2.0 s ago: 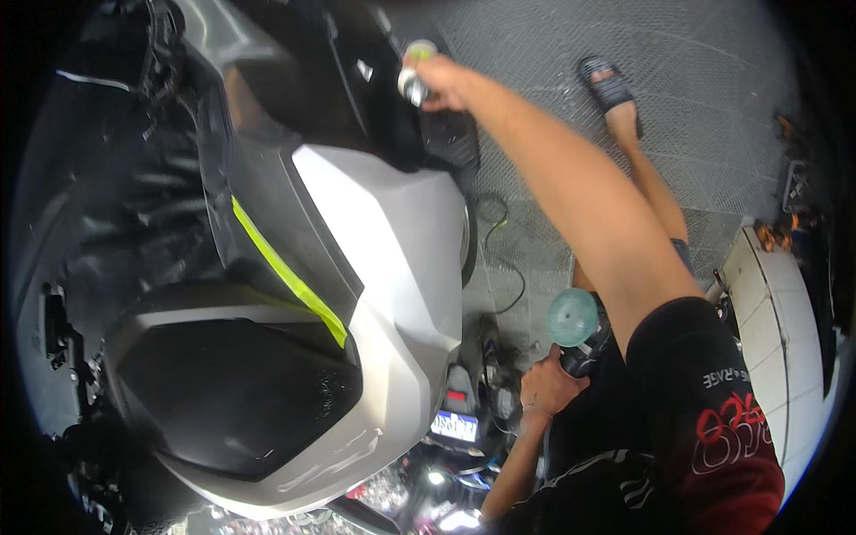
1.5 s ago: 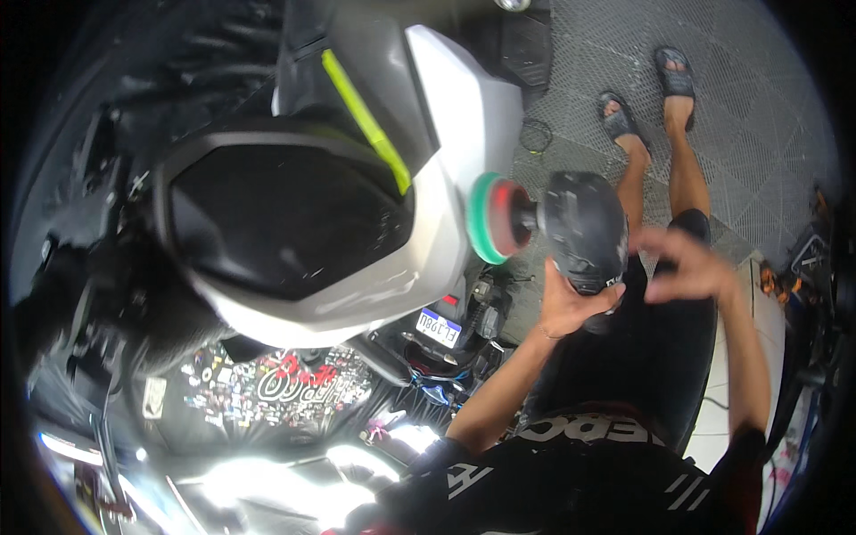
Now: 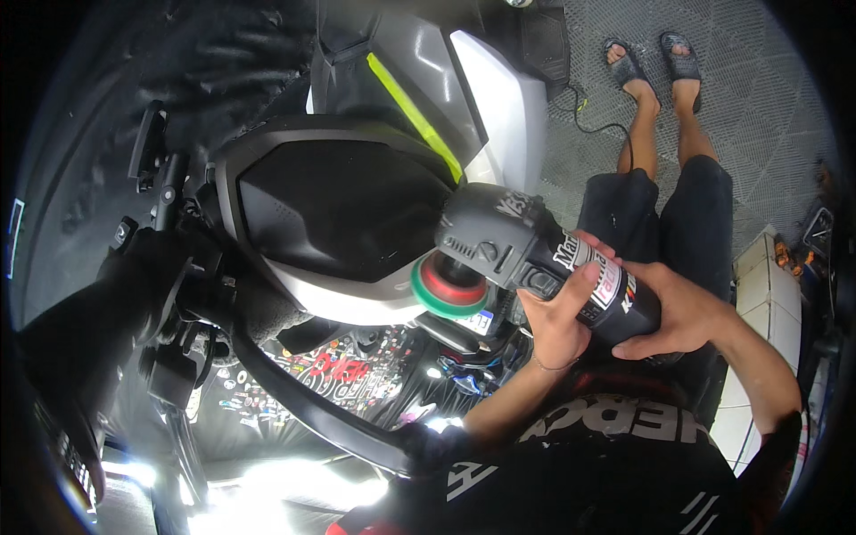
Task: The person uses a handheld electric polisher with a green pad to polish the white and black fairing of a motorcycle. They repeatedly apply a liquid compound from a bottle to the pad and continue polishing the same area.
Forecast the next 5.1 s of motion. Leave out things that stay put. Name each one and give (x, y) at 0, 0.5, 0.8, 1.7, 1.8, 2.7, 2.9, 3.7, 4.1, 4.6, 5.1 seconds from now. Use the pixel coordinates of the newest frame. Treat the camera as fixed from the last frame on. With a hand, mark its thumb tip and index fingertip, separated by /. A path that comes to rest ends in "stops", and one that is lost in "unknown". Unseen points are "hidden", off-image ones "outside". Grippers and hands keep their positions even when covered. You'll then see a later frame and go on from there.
black electric polisher with green pad: (542, 263) (548, 253) (530, 252) (542, 257) (556, 266) (539, 260) (551, 261) (510, 278) (514, 282) (511, 294) (496, 288)
left hand: (592, 265)/(586, 238) (587, 245)/(584, 223) (575, 242)/(569, 210) (590, 264)/(584, 230) (603, 275)/(596, 242) (596, 269)/(581, 232) (602, 276)/(590, 238) (559, 333)/(571, 278) (558, 338)/(573, 285) (558, 353)/(574, 306) (548, 360)/(561, 304)
right hand: (619, 358)/(602, 290) (626, 344)/(616, 292) (638, 341)/(624, 288) (627, 354)/(613, 294) (625, 361)/(617, 302) (626, 353)/(611, 297) (628, 354)/(613, 297) (561, 347)/(573, 298) (555, 346)/(568, 296) (551, 354)/(564, 302) (541, 354)/(555, 303)

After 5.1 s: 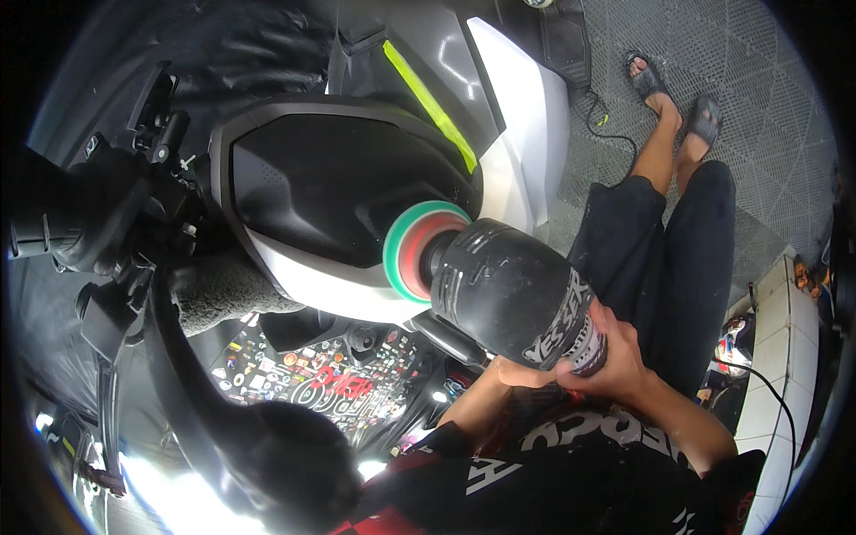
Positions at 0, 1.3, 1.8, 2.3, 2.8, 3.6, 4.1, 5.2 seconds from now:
black electric polisher with green pad: (511, 294) (545, 277) (542, 268) (588, 265) (581, 277) (584, 252) (589, 242) (681, 271)
left hand: (568, 377)/(585, 312) (582, 343)/(596, 295) (583, 334)/(598, 288) (602, 314)/(624, 279) (590, 330)/(619, 268) (583, 302)/(620, 243) (584, 260)/(625, 221) (685, 315)/(687, 290)
right hand: (557, 374)/(576, 315) (563, 357)/(585, 315) (563, 352)/(588, 305) (592, 353)/(621, 318) (606, 366)/(637, 325) (618, 343)/(647, 296) (634, 341)/(663, 286) unknown

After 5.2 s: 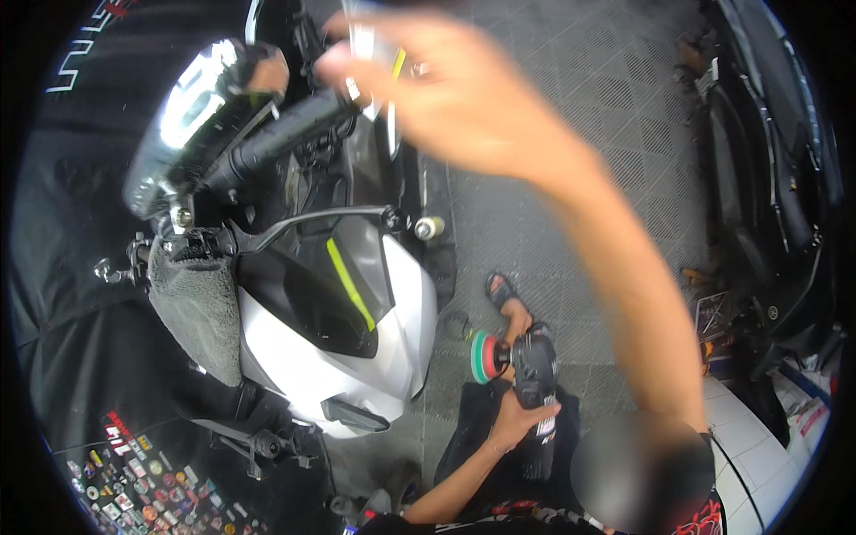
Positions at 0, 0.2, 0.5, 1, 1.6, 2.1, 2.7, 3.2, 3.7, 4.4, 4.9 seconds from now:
black electric polisher with green pad: (534, 384) (538, 395) (525, 455) (535, 364) (517, 307) (450, 345) (439, 348) (440, 356) (448, 348) (427, 330) (422, 333)
black motorcycle handlebar: (221, 187) (207, 222) (198, 289) (167, 355) (171, 375) stops
left hand: (550, 409)/(545, 396) (555, 421)/(548, 404) (542, 421)/(537, 400) (555, 387)/(544, 360) (526, 322)/(517, 311) (477, 329)/(470, 319) (459, 330)/(462, 323) (460, 348)/(470, 340) (461, 346)/(471, 334) (436, 326)/(452, 308) (425, 333)/(439, 305)
right hand: (345, 93)/(366, 87) (319, 162)/(327, 130) (299, 365)/(295, 323) (295, 501)/(262, 459) (542, 392)/(538, 350) (516, 347)/(485, 318) (495, 361)/(481, 332) (488, 390)/(484, 353) (486, 390)/(494, 352) (485, 358)/(474, 307) (490, 363)/(469, 306)

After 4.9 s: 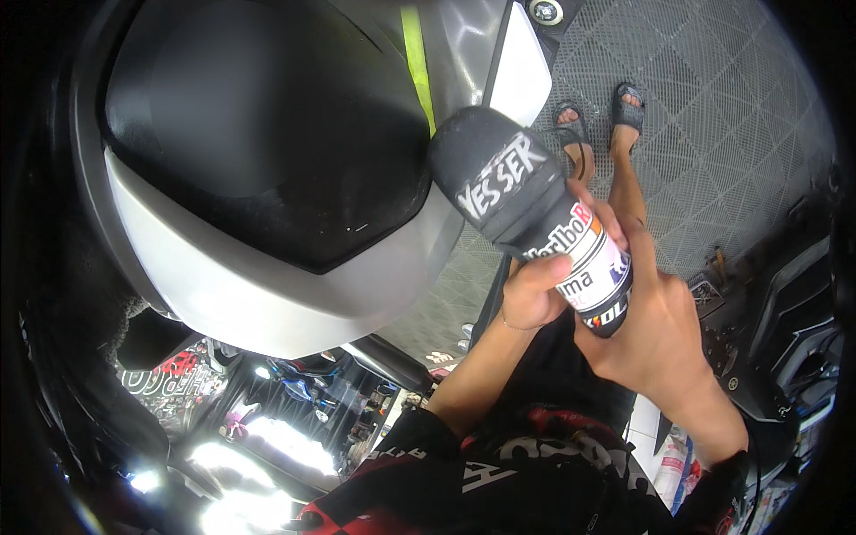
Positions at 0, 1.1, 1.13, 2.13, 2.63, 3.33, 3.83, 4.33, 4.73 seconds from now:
black electric polisher with green pad: (535, 214) (525, 214) (525, 216) (546, 229) (545, 225) (541, 245) (537, 244) (529, 248) (559, 293)
left hand: (566, 264)/(591, 194) (548, 260)/(586, 200) (548, 260)/(586, 199) (597, 271)/(586, 218) (581, 268)/(600, 225) (597, 297)/(590, 236) (573, 284)/(596, 246) (559, 292)/(583, 240) (603, 364)/(598, 307)
right hand: (596, 320)/(625, 224) (582, 325)/(616, 224) (581, 325)/(616, 224) (601, 347)/(609, 269) (603, 346)/(617, 252) (600, 365)/(610, 284) (597, 371)/(613, 281) (586, 370)/(607, 267) (579, 415)/(606, 321)

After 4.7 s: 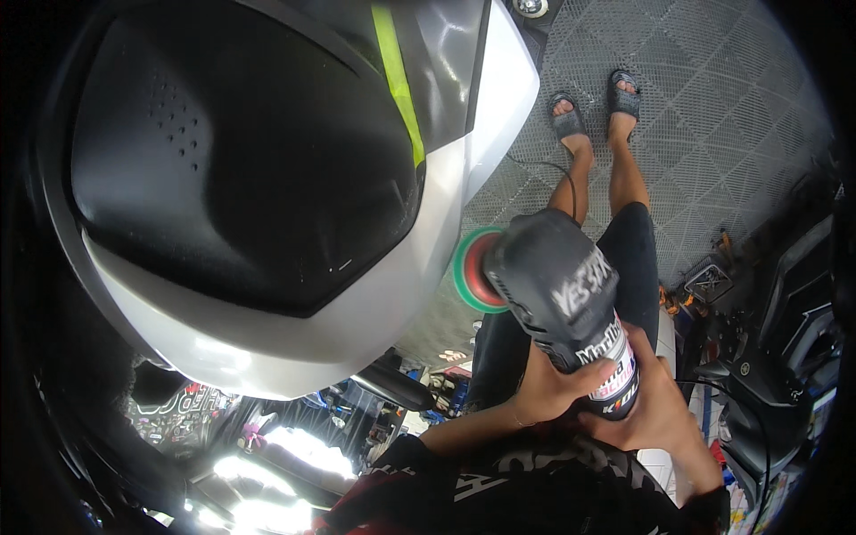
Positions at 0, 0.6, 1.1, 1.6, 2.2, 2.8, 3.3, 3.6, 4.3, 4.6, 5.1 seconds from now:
black electric polisher with green pad: (562, 301) (552, 236) (546, 219) (566, 221) (547, 218) (549, 232) (545, 267) (544, 271) (537, 264) (542, 260) (546, 282)
left hand: (609, 370)/(602, 311) (603, 299)/(616, 223) (590, 280)/(624, 186) (582, 285)/(627, 198) (579, 280)/(620, 206) (605, 282)/(602, 211) (603, 295)/(594, 252) (596, 296)/(587, 257) (606, 291)/(594, 237) (603, 284)/(594, 239) (598, 308)/(586, 258)
right hand: (588, 421)/(611, 326) (619, 349)/(626, 269) (631, 317)/(648, 230) (633, 314)/(659, 231) (611, 322)/(635, 239) (607, 365)/(627, 258) (602, 374)/(588, 324) (600, 373)/(583, 351) (611, 364)/(607, 332) (612, 357)/(607, 326) (609, 370)/(600, 347)

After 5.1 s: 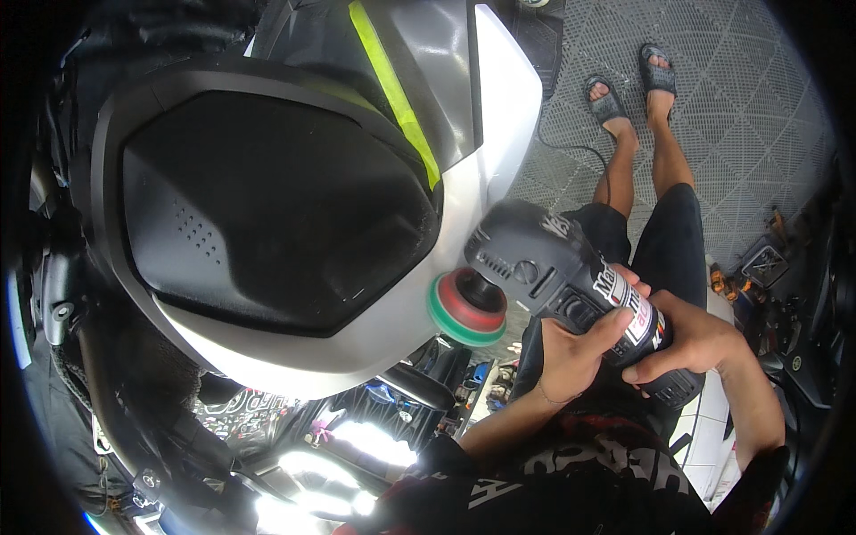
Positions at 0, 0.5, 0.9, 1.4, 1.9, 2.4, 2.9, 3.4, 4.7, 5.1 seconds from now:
black electric polisher with green pad: (568, 288) (564, 281) (584, 309) (602, 278) (629, 270) (611, 259) (593, 249) (595, 252) (626, 253) (617, 245)
cream polishing compound bottle: hidden hidden hidden (505, 7) (588, 46) (604, 304) (531, 256) (542, 284) hidden hidden
left hand: (621, 314)/(610, 261) (615, 306)/(613, 268) (632, 352)/(633, 301) (621, 327)/(583, 290) (627, 327)/(601, 300) (604, 312)/(587, 278) (561, 308)/(554, 293) (553, 308)/(545, 294) (625, 303)/(596, 274) (658, 308)/(639, 241)
right hand: (627, 380)/(627, 352) (620, 377)/(624, 342) (632, 419)/(636, 378) (521, 2)/(534, 33) (610, 87)/(567, 49) (540, 357)/(576, 235) (507, 318)/(477, 194) (511, 359)/(471, 211) outside (633, 372)/(639, 272)

